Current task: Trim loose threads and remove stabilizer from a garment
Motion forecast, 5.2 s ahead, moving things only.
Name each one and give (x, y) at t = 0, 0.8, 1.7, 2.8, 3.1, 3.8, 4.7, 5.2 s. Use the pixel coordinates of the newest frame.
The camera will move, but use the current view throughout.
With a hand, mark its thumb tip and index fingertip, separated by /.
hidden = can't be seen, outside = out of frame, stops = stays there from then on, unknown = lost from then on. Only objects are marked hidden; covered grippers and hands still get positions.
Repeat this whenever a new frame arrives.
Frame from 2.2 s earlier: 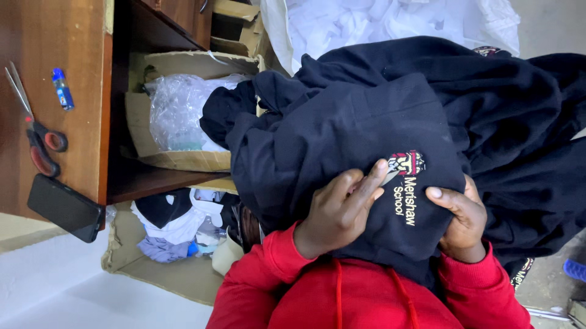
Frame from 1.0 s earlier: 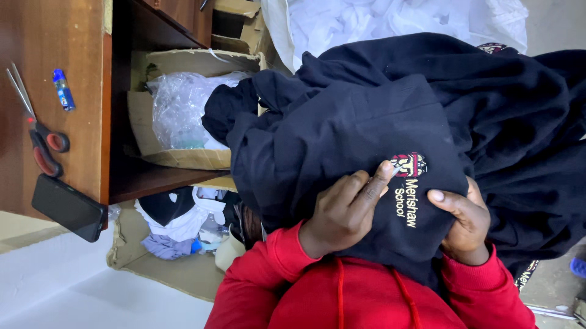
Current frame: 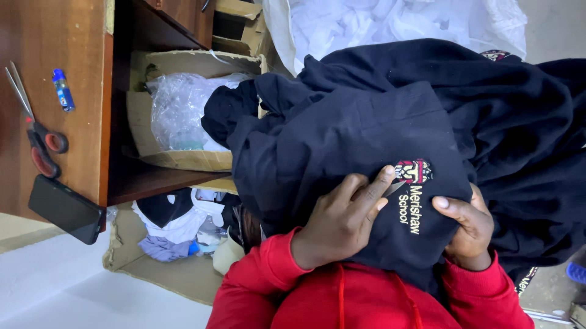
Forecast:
right hand: (439, 203)/(427, 175) (442, 202)/(436, 178) (443, 202)/(436, 172) (440, 201)/(425, 165) (442, 202)/(436, 171) (441, 203)/(434, 172) (441, 201)/(426, 160) (441, 205)/(424, 162)

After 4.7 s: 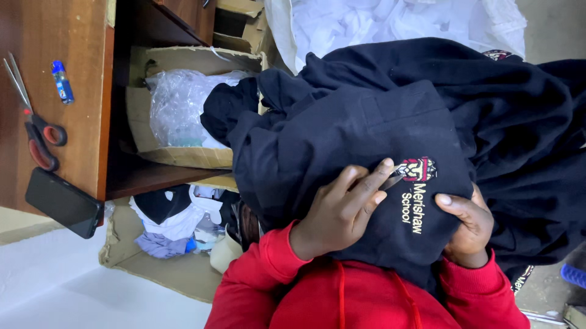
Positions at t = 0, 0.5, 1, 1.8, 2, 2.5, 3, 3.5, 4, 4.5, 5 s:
left hand: (381, 194)/(387, 163) (381, 194)/(389, 163) (381, 193)/(389, 161) (383, 192)/(392, 163) (382, 190)/(393, 163) (385, 193)/(392, 164) (381, 191)/(392, 165) (383, 190)/(387, 165) (383, 190)/(389, 165) (385, 191)/(392, 159) (382, 181)/(389, 162)

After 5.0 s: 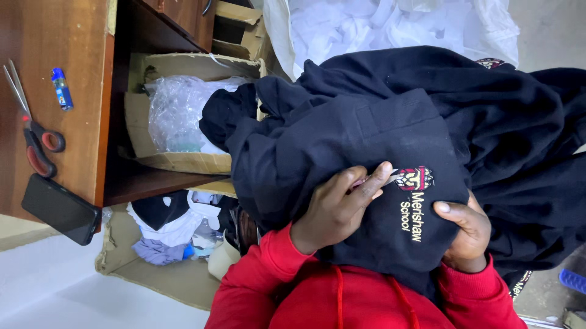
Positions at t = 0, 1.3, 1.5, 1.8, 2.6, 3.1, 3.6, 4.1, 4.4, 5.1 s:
pink-handled thread snips: (372, 181) (376, 188) (375, 185) (364, 177) (366, 175) (362, 174) (368, 173) (368, 175) (367, 172) (119, 63)
navy Merishaw School embroidered garment: (360, 168) (358, 168) (358, 167) (358, 167) (357, 168) (360, 169) (357, 166) (357, 167) (357, 169) (348, 174)
left hand: (378, 187)/(385, 169) (378, 197)/(389, 173) (383, 196)/(393, 173) (366, 186)/(391, 171) (370, 181)/(390, 172) (368, 184)/(386, 172) (371, 180)/(391, 168) (368, 182)/(394, 171) (361, 180)/(393, 172) (138, 85)/(151, 76)
right hand: (438, 207)/(421, 166) (437, 205)/(425, 169) (437, 198)/(428, 176) (438, 199)/(427, 179) (437, 199)/(428, 178) (428, 196)/(435, 197) (430, 194)/(440, 191) (428, 195)/(438, 190) (424, 197)/(429, 194) (429, 194)/(422, 170)

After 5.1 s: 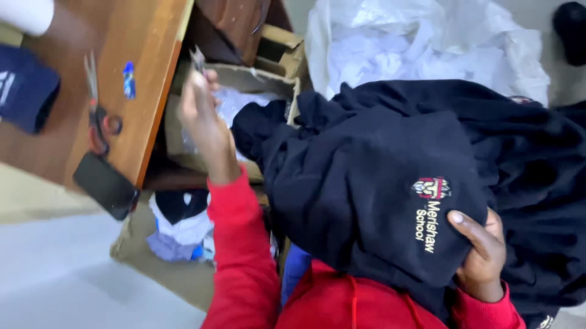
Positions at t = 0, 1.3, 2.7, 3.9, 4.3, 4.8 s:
pink-handled thread snips: (199, 64) (398, 183) (355, 143) (395, 187) stops
left hand: (211, 82)/(219, 77) (411, 198)/(421, 178) (345, 150)/(345, 137) (406, 196)/(414, 180) stops
right hand: (454, 215)/(449, 192) (445, 215)/(448, 212) (447, 214)/(445, 206) (447, 216)/(446, 209) (447, 215)/(444, 209) (447, 216)/(446, 213)

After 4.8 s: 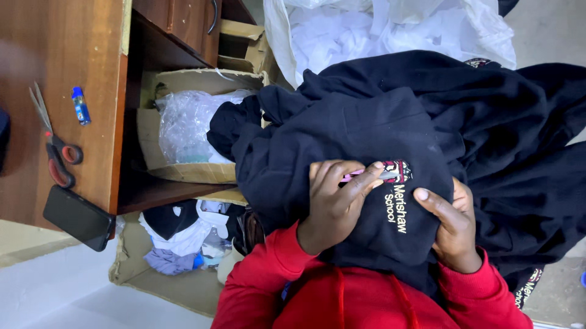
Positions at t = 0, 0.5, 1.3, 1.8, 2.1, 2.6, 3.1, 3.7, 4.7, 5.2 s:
pink-handled thread snips: (364, 175) (400, 287) (377, 223) (326, 195) (371, 213) (388, 251) (402, 245) (345, 202) (384, 181) (386, 177)
left hand: (378, 179)/(380, 165) (408, 309)/(416, 316) (364, 205)/(397, 177) (340, 185)/(343, 144) (391, 198)/(399, 187) (382, 232)/(392, 227) (378, 231)/(390, 204) (368, 182)/(363, 140) (399, 190)/(401, 165) (392, 183)/(397, 160)
right hand: (419, 193)/(419, 191) (449, 179)/(429, 177) (446, 186)/(423, 182) (435, 186)/(423, 179) (430, 189)/(419, 189) (443, 173)/(423, 172) (444, 170)/(424, 164) (433, 185)/(423, 173) (426, 191)/(427, 187) (431, 190)/(428, 183)

